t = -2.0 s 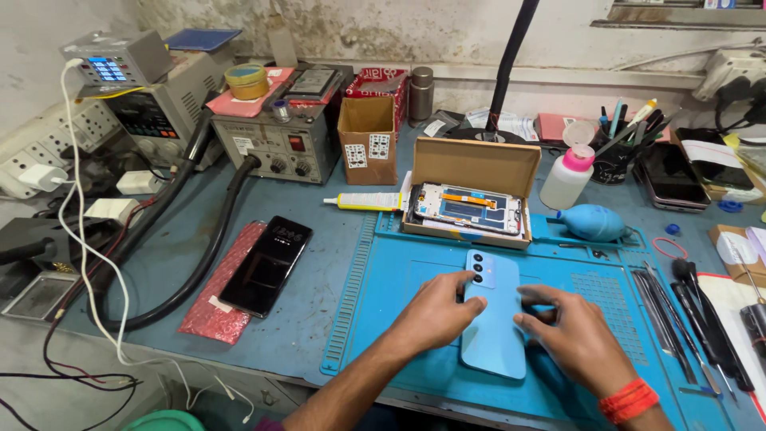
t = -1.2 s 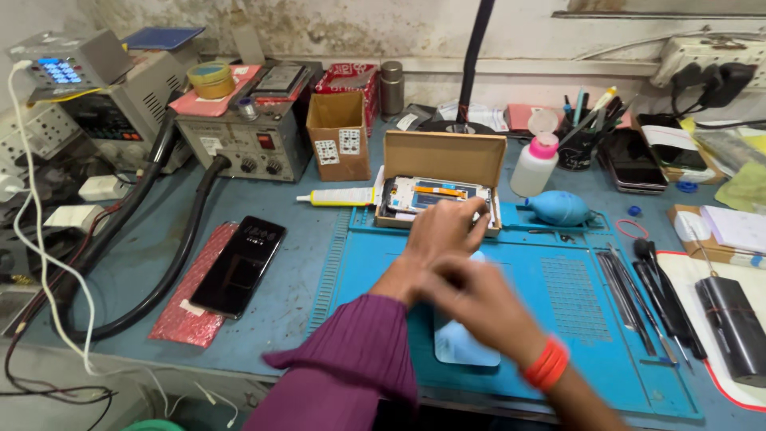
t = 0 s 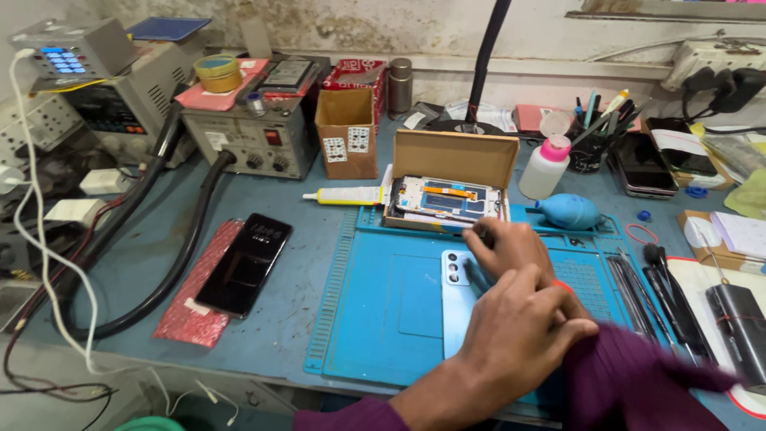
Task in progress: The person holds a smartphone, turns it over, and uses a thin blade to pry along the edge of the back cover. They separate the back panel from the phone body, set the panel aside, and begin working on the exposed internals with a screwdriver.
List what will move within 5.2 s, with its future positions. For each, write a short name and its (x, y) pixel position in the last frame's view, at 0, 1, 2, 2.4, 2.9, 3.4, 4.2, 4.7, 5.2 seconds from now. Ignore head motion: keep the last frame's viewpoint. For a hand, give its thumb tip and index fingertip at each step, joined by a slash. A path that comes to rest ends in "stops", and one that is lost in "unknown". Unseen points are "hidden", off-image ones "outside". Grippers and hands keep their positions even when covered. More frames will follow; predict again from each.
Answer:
light blue smartphone: (460, 302) (478, 301) (482, 293) (482, 293) (482, 293) (480, 297) (454, 270) (421, 278) (404, 285)
thin metal pry blade: (625, 292) (625, 292) (656, 268) (725, 175) (540, 260) (546, 271) (545, 256) (547, 276) (502, 270)
black display panel with silver back: hidden hidden hidden hidden hidden hidden (479, 358) (479, 358) (462, 310)
left hand: (587, 327)/(571, 314) (472, 286)/(464, 267) (481, 280)/(474, 258) (564, 278)/(553, 233) (485, 284)/(483, 274) (482, 296)/(429, 246) (439, 274)/(427, 248) (392, 257)/(421, 265) (351, 257)/(410, 245)
right hand: (465, 231)/(474, 232) (650, 281)/(650, 254) (668, 241)/(667, 235) (765, 170)/(735, 173) (515, 284)/(511, 286) (523, 293)/(516, 294) (519, 295)/(527, 274) (541, 314)/(555, 273) (447, 355)/(492, 296)

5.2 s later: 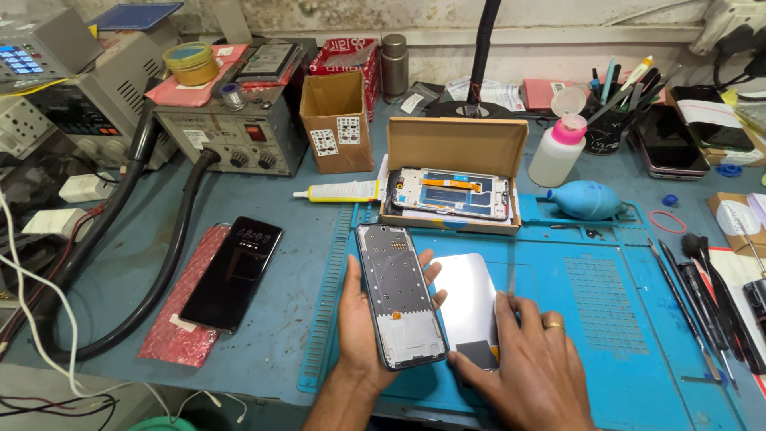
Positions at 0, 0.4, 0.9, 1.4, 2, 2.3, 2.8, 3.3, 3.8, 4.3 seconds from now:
light blue smartphone: (401, 296) (390, 304) (410, 311) (428, 312) (468, 313) (453, 328) stops
thin metal pry blade: (511, 273) (505, 268) (520, 257) (563, 255) (590, 272) (499, 287) (505, 272) (508, 277) (507, 277) (518, 268)
black display panel with silver back: (469, 309) (470, 307) (479, 297) (539, 281) (544, 265) (448, 276) (415, 278) (411, 298) (339, 284) (308, 297)
left hand: (346, 260)/(409, 243) (341, 265)/(399, 245) (372, 269)/(398, 248) (432, 268)/(389, 233) (489, 287)/(461, 247) (433, 278)/(415, 234) (404, 272)/(398, 237) (392, 298)/(393, 250) (322, 278)/(314, 238) (303, 294)/(283, 248)
right hand: (454, 359)/(501, 293) (463, 361)/(503, 288) (481, 346)/(509, 276) (563, 284)/(574, 281) (596, 290)/(583, 289) (495, 305)/(483, 302) (505, 302)/(497, 293) (512, 306)/(502, 299) (513, 309)/(503, 304) (524, 304)/(515, 293)

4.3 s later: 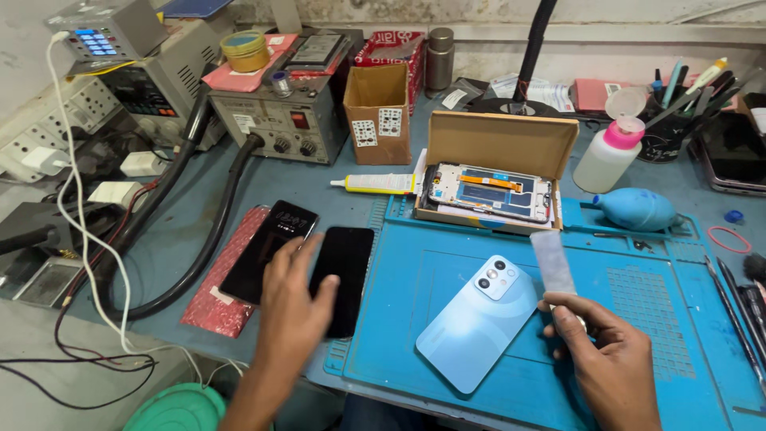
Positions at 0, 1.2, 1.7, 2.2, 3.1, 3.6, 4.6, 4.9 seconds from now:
light blue smartphone: (479, 323) (485, 281) (484, 281) (477, 280) (473, 289) stops
thin metal pry blade: (557, 273) (639, 304) (614, 323) (613, 321) (625, 353) (611, 345) (617, 356) (615, 355)
left hand: (336, 279)/(320, 233) (475, 286)/(497, 258) (424, 259)/(501, 247) (418, 265)/(493, 246) (430, 274)/(484, 257) (435, 283)/(487, 262) (428, 288)/(483, 265) (427, 290)/(479, 266)
right hand: (560, 311)/(550, 299) (593, 312)/(594, 310) (561, 334)/(563, 324) (558, 334)/(560, 324) (564, 330)/(560, 317) (544, 346)/(544, 340) (547, 354)/(546, 347) (544, 356)/(543, 351)

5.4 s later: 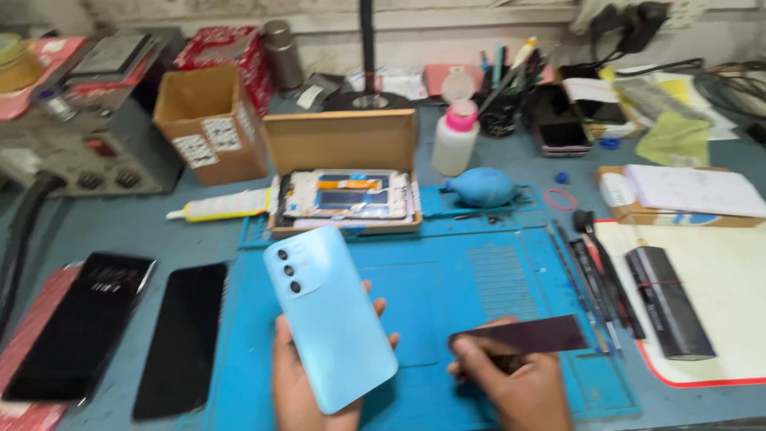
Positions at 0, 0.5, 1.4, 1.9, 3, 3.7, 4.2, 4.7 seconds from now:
light blue smartphone: (330, 318) (273, 278) (382, 308) (380, 307) (374, 314) (385, 311) (380, 313) (384, 290)
thin metal pry blade: (519, 338) (453, 348) (524, 339) (526, 345) (521, 351) (541, 353) (538, 345) (530, 334)
left hand: (284, 312)/(331, 270) (262, 285)/(312, 264) (330, 307)/(395, 277) (328, 307)/(392, 274) (321, 320)/(387, 282) (332, 320)/(399, 276) (324, 327)/(387, 277) (332, 286)/(401, 256)
right hand: (458, 350)/(459, 343) (414, 353)/(419, 351) (463, 356)/(464, 344) (461, 355)/(464, 343) (455, 357)/(451, 349) (471, 350)/(468, 350) (475, 346)/(466, 345) (480, 333)/(470, 339)

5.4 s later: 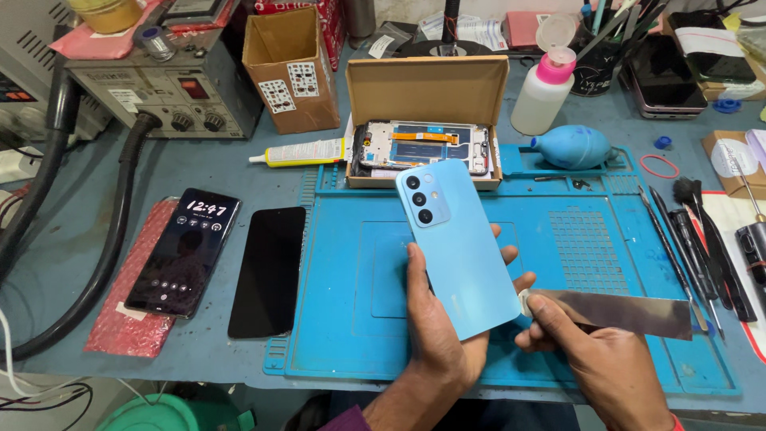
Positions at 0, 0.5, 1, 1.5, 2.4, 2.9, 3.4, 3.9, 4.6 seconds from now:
light blue smartphone: (458, 249) (452, 254) (465, 246) (456, 254) (456, 264) (455, 259) (447, 261) (460, 248) (449, 254)
thin metal pry blade: (607, 312) (608, 316) (599, 312) (601, 312) (592, 285) (600, 295) (596, 299) (601, 295) (606, 317)
left hand: (405, 248)/(475, 221) (402, 260)/(465, 222) (416, 238)/(485, 222) (406, 257)/(471, 225) (405, 258)/(475, 236) (404, 260)/(475, 231) (402, 267)/(460, 230) (408, 243)/(485, 224) (397, 264)/(478, 233)
right hand: (544, 305)/(528, 310) (542, 306)/(526, 306) (542, 311)/(523, 313) (536, 302)/(523, 310) (537, 300)/(525, 305) (534, 303)/(526, 302) (530, 304)/(522, 301) (538, 297)/(536, 322) (537, 301)/(535, 338)

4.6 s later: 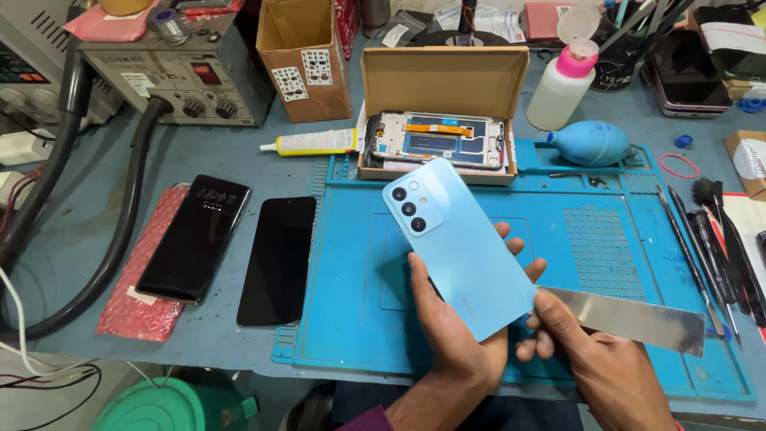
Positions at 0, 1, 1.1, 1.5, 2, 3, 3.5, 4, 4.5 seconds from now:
light blue smartphone: (461, 249) (460, 246) (460, 243) (459, 240) (449, 243) (449, 252) (516, 233) (553, 227) (549, 211)
thin metal pry blade: (618, 317) (622, 332) (620, 321) (612, 317) (602, 335) (589, 350) (687, 277) (630, 102) (686, 90)
left hand: (408, 257)/(491, 228) (408, 260)/(470, 214) (410, 253)/(475, 213) (408, 248)/(484, 214) (402, 259)/(473, 217) (406, 269)/(464, 219) (419, 264)/(441, 231) (596, 280)/(556, 154) (589, 247)/(579, 150)
right hand: (547, 299)/(543, 336) (545, 293)/(527, 320) (560, 285)/(535, 293) (547, 288)/(530, 312) (526, 296)/(514, 325) (517, 321)/(514, 353) (598, 265)/(581, 264) (569, 214)/(588, 201) (586, 174)/(583, 157)

